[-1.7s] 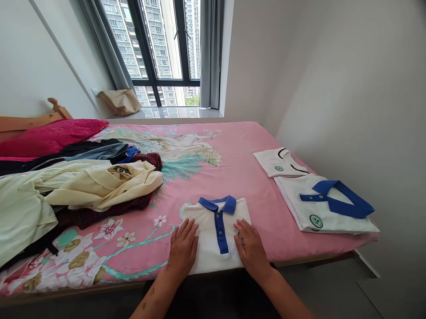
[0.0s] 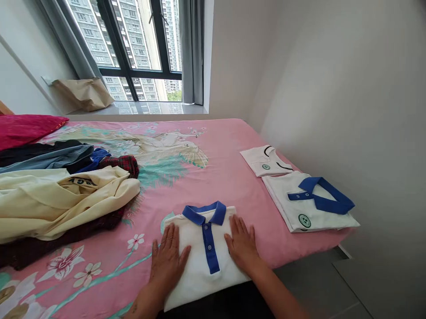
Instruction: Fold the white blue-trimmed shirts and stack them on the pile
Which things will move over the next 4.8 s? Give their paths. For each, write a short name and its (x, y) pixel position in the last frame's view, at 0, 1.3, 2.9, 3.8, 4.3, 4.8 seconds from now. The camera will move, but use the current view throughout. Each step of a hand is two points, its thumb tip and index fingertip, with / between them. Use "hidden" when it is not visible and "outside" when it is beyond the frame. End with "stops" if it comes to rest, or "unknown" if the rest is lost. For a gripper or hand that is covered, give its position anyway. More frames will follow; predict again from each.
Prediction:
white polo shirt with blue collar: (205, 253) (286, 239) (312, 197) (314, 196) (311, 193) (311, 194)
left hand: (186, 246)/(179, 228) (265, 214)/(250, 202) (286, 170)/(280, 172) (300, 181)/(299, 175) (314, 203)/(306, 185) (311, 201)/(305, 184)
right hand: (227, 232)/(229, 216) (347, 275)/(318, 245) (338, 211)/(345, 211) (345, 210)/(350, 210) (355, 203)/(353, 203) unknown

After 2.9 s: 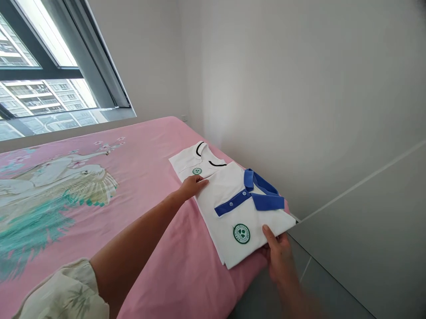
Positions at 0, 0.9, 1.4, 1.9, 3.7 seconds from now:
left hand: (208, 182)/(205, 185) (220, 197)/(221, 187) (240, 222)/(231, 196) (237, 221)/(230, 196) unknown
right hand: (264, 227)/(273, 216) (270, 221)/(277, 212) (277, 209)/(277, 205) unknown

